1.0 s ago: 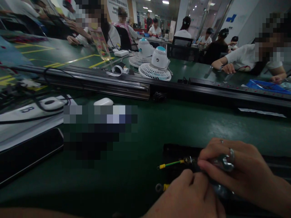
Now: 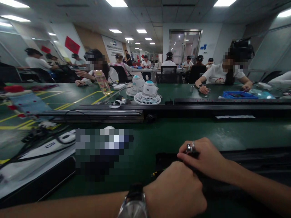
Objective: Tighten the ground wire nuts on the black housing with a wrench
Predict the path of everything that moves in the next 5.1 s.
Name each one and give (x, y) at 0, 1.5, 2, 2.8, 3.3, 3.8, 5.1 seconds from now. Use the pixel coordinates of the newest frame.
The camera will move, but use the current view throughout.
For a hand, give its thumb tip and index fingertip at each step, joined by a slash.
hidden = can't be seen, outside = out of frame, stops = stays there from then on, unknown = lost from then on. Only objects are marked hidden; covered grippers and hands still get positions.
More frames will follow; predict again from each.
silver open-end wrench: (186, 151) (187, 146) (188, 152) (191, 162) (186, 159) (184, 160) (258, 136)
long black housing with thin ground wire: (236, 160) (236, 160) (236, 160) (267, 174) (281, 176) (276, 173) outside
long black housing with thick ground wire: (236, 185) (236, 185) (236, 185) (236, 185) (236, 185) (236, 185) outside
left hand: (190, 199)/(185, 202) (176, 181)/(176, 183) (169, 157)/(169, 156) (166, 160)/(170, 159) (164, 159)/(167, 162) (165, 159)/(169, 161) (180, 191)/(181, 150)
right hand: (179, 154)/(179, 160) (180, 147)/(180, 154) unknown

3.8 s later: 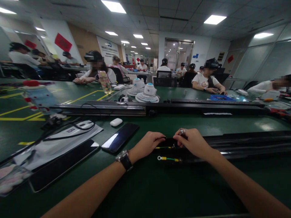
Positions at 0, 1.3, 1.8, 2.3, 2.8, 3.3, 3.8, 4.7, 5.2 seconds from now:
silver open-end wrench: (179, 137) (228, 122) (226, 122) (230, 133) (234, 146) (263, 140) (198, 143) (197, 153) (194, 140)
long black housing with thin ground wire: (234, 140) (259, 132) (258, 130) (254, 139) (260, 161) outside (256, 158) stops
long black housing with thick ground wire: (234, 153) (269, 143) (269, 142) (261, 154) (269, 182) outside (253, 176) stops
left hand: (165, 139)/(167, 142) (176, 159)/(176, 133) (174, 156)/(173, 131) (156, 166)/(159, 137) (168, 207)/(170, 150) (203, 197)/(199, 145) (182, 154)/(185, 141) (178, 154)/(187, 153) (172, 151)/(181, 152)
right hand: (174, 137)/(175, 141) (223, 129)/(221, 123) (222, 129)/(221, 122) unknown

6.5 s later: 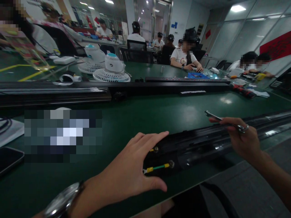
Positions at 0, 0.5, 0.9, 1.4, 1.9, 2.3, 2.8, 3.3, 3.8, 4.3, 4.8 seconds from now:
silver open-end wrench: (225, 121) (215, 125) (213, 128) (149, 137) (142, 145) (147, 144) (142, 145) (145, 139) (145, 143) (144, 145) (146, 143)
long black housing with thin ground wire: (239, 129) (233, 125) (211, 127) (199, 135) stops
long black housing with thick ground wire: (243, 144) (235, 138) (210, 141) (198, 154) stops
left hand: (170, 196)/(168, 135) (154, 169)/(160, 135) (139, 175)/(145, 137) (144, 194)/(141, 132) (146, 190)/(142, 133) (141, 196)/(137, 131) (120, 137)/(133, 128) (119, 133)/(134, 133) (123, 134)/(136, 135) (130, 139)/(139, 140) (131, 141)/(140, 139)
right hand: (225, 128)/(220, 125) (215, 132)/(211, 129) (211, 132)/(203, 129) (144, 141)/(144, 147) (132, 152)/(139, 151) (145, 145)/(141, 150) (134, 151)/(140, 151) (141, 144)/(141, 145) (139, 148)/(141, 150) (138, 149)/(140, 150) (141, 146)/(143, 148)

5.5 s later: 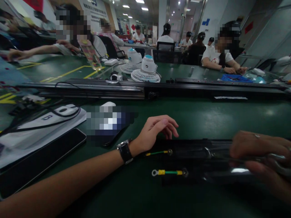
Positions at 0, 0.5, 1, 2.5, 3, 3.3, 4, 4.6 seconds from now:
silver open-end wrench: (246, 159) (246, 154) (246, 151) (217, 151) (217, 148) (216, 148) (216, 148) (213, 149)
left hand: (170, 119)/(177, 128) (200, 127)/(204, 134) (199, 123)/(201, 124) (175, 186)/(177, 186) unknown

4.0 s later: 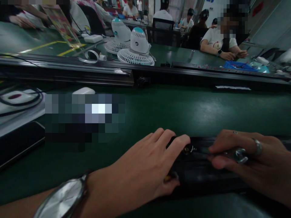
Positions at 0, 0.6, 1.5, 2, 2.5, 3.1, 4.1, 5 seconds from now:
silver open-end wrench: (218, 153) (215, 156) (216, 155) (218, 152) (221, 147) (210, 145) (220, 158) (214, 155)
left hand: (172, 178)/(189, 145) (178, 184)/(189, 144) (176, 179)/(191, 143) (174, 177)/(191, 159) (180, 180)/(181, 171) (178, 179)/(179, 172) (178, 179)/(178, 178) (182, 178)/(181, 172)
right hand: (211, 159)/(212, 152) (211, 164)/(212, 158) (213, 157)/(214, 155) (218, 153)/(216, 155) (220, 142)/(222, 144) (198, 150)/(201, 150) (210, 158)/(203, 159) (205, 155)/(202, 154)

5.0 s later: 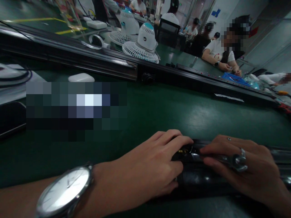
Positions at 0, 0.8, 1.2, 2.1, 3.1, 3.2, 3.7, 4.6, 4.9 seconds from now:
silver open-end wrench: (216, 157) (225, 161) (219, 156) (218, 151) (223, 162) (224, 157) (219, 152) (224, 158) (223, 156)
left hand: (180, 179)/(180, 173) (183, 177)/(175, 177) (184, 181)/(175, 176) (183, 182)/(172, 176) (182, 182)/(173, 176) (181, 182)/(173, 175) stops
right hand: (207, 157)/(203, 156) (214, 160)/(208, 161) (210, 154)/(207, 155) (208, 149)/(208, 151) (211, 163)/(208, 166) (214, 159)/(210, 158) (208, 156)/(209, 154) (215, 161)/(213, 160) (212, 161)/(212, 157)

